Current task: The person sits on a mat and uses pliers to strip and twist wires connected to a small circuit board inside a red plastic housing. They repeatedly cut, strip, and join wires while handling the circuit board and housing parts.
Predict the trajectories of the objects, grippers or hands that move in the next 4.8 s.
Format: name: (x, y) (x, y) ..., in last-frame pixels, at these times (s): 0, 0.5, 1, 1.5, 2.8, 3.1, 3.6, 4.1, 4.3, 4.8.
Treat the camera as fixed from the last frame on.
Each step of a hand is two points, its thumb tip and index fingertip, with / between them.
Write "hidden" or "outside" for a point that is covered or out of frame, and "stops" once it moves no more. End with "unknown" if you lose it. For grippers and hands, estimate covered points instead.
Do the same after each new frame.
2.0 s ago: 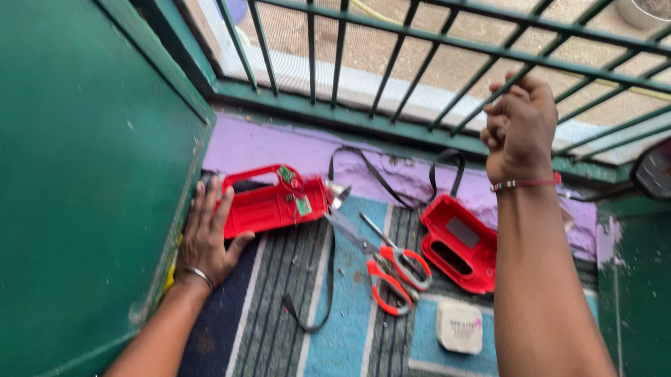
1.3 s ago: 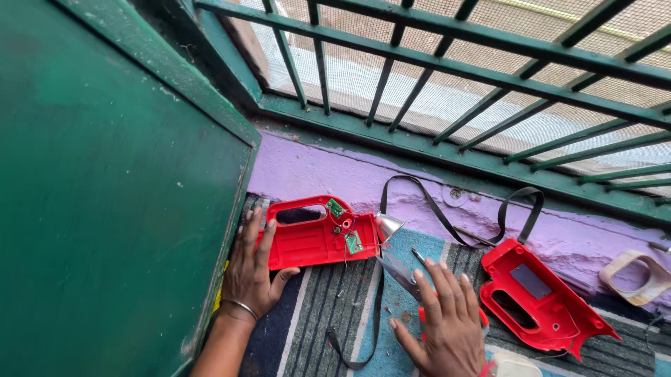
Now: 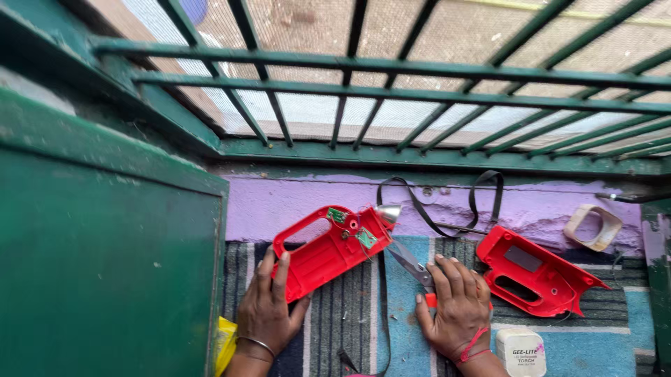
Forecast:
red torch housing half with circuit board: (329, 249) (438, 249) (438, 256) (438, 256) (256, 368) (338, 311) (291, 276) (277, 254) (278, 261) (281, 258)
orange-handled scissors: (428, 284) (463, 270) (523, 267) (510, 275) (485, 203) (428, 181) (407, 208) (386, 216) (385, 226) (377, 239)
left hand: (310, 294)/(284, 251) (401, 292)/(385, 237) (502, 302)/(520, 246) (533, 266)/(527, 229) (370, 293)/(354, 256) (327, 297)/(316, 273) (322, 250)/(321, 233) (335, 224)/(335, 216) (330, 228)/(329, 217) (336, 229)/(337, 218)
right hand: (420, 295)/(432, 262) (485, 316)/(512, 293) (563, 313)/(590, 295) (557, 323)/(596, 307) (538, 317)/(555, 279) (453, 277)/(470, 283) (410, 277)/(408, 248) (373, 272)/(400, 233) (372, 296)/(395, 237) (368, 294)/(381, 248)

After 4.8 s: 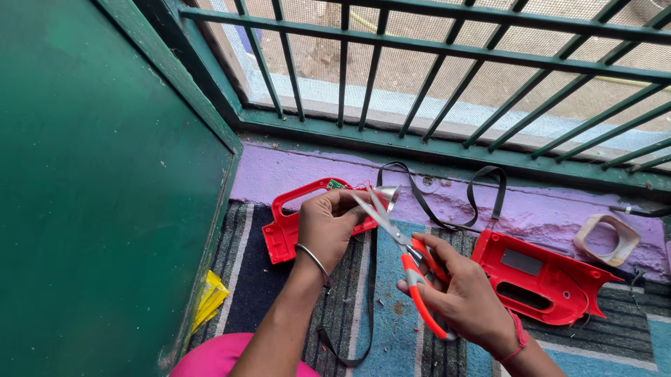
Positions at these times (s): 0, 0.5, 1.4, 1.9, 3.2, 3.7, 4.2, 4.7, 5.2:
left hand: (371, 205)/(373, 194) (374, 206)/(357, 191) (363, 208)/(371, 202) (366, 209)/(368, 202) (364, 211)/(369, 203) (365, 210)/(369, 202) (362, 213)/(365, 206) (364, 216)/(369, 212) (364, 218)/(370, 214)
right hand: (399, 283)/(417, 238) (412, 280)/(415, 243) (412, 277)/(426, 232) (404, 279)/(427, 229) (405, 282)/(425, 230) (407, 280)/(423, 232) (414, 278)/(426, 228) (405, 285)/(424, 230) (405, 282)/(421, 230)

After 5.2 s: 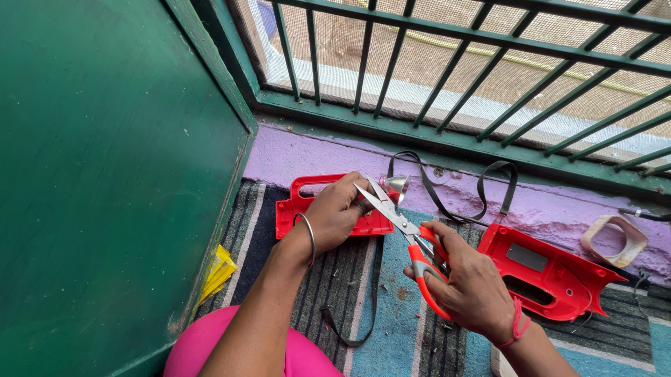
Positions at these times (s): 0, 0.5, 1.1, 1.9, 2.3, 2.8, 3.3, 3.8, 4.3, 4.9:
orange-handled scissors: (409, 229) (452, 211) (439, 209) (439, 209) (439, 209) (439, 209) (439, 209) (439, 209) (439, 209) (448, 214)
left hand: (373, 204)/(379, 201) (379, 201)/(376, 200) (379, 209)/(379, 206) (352, 215)/(354, 200) (373, 218)/(376, 208) (385, 219)/(385, 206) (370, 219)/(373, 205) (383, 230)/(387, 218) (391, 224)/(388, 217) (383, 228)/(380, 228)
right hand: (410, 269)/(428, 220) (455, 245)/(483, 206) (389, 218)/(393, 210) (444, 192)/(446, 191) (393, 224)/(392, 216) (390, 222)/(396, 219) (415, 216)/(413, 196) (400, 225)/(399, 217) (399, 231)/(403, 223) (459, 228)/(473, 220)

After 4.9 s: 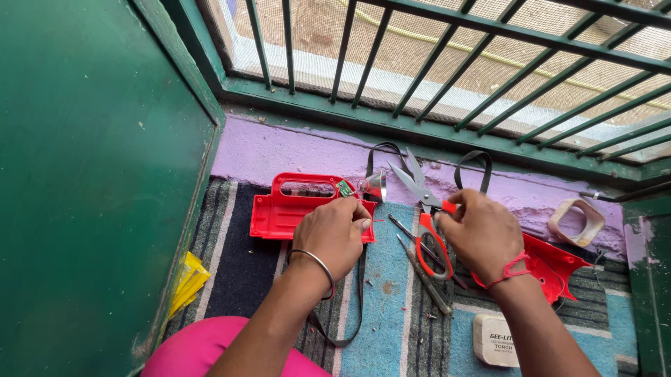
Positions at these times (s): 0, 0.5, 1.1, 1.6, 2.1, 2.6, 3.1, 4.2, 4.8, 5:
orange-handled scissors: (431, 204) (435, 202) (401, 248) (400, 244) (400, 243) (395, 236) (394, 236) (392, 241) (394, 242) (406, 228)
left hand: (366, 221)/(363, 221) (367, 217)/(362, 215) (364, 205)/(359, 206) (363, 205)/(362, 201) (368, 205)/(362, 205) (364, 202)/(361, 199) (356, 208)/(363, 200) (351, 211)/(361, 205) (355, 209)/(363, 209) (360, 207)/(359, 206)
right hand: (440, 217)/(453, 207) (435, 237)/(468, 200) (407, 262)/(403, 268) (404, 256)/(403, 262) (401, 258)/(400, 262) (381, 275)/(416, 241) (380, 281)/(417, 230) (378, 284)/(411, 230) (381, 286)/(408, 237) (398, 273)/(428, 217)

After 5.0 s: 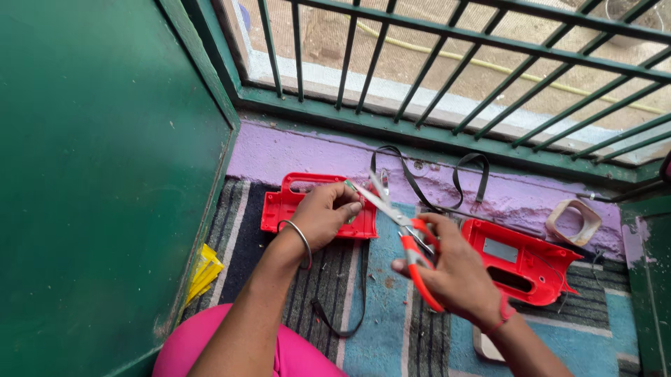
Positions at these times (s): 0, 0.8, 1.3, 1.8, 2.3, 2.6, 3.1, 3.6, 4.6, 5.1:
orange-handled scissors: (404, 223) (435, 201) (435, 201) (435, 201) (435, 201) (435, 201) (435, 201) (435, 201) (434, 206) (436, 195)
short thin wire piece: hidden hidden hidden hidden hidden hidden hidden (403, 194) (387, 202) hidden
left hand: (363, 206)/(362, 206) (367, 211)/(365, 209) (360, 204)/(356, 194) (357, 210)/(359, 209) (363, 217)/(372, 220) (371, 229)/(378, 222) (373, 229)/(374, 211) (392, 200)/(393, 188) (376, 197)/(374, 195) (424, 236)/(400, 197)
right hand: (397, 267)/(426, 216) (370, 211)/(372, 204) (370, 211)/(371, 195) (394, 212)/(393, 204) (390, 225)/(383, 227) (385, 234)/(395, 234) (406, 218)/(410, 222) (419, 205)/(420, 199) (423, 211)/(434, 203) (438, 201)/(439, 199)

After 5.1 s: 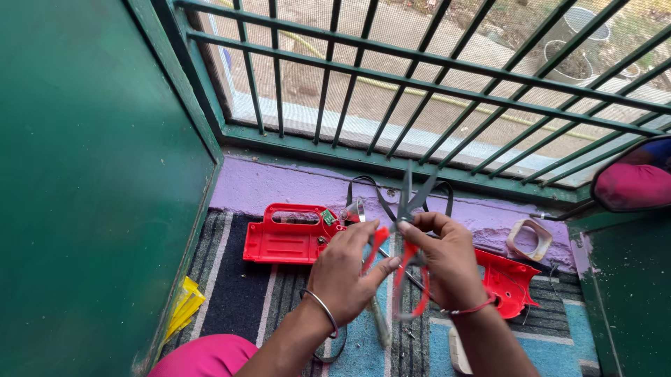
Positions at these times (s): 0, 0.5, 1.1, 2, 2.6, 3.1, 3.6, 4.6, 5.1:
orange-handled scissors: (403, 222) (402, 222) (390, 234) (385, 235) (385, 236) (385, 236) (387, 236) (387, 241) (389, 243)
left hand: (395, 260)/(372, 226) (381, 278)/(360, 229) (361, 274)/(371, 246) (364, 265)/(368, 253) (364, 265)/(366, 251) (364, 264)/(367, 251) (360, 266)/(367, 258) (355, 268)/(364, 272) (354, 272)/(352, 288)
right hand: (406, 227)/(407, 225) (412, 224)/(409, 218) (445, 206)/(445, 195) (435, 209)/(442, 185) stops

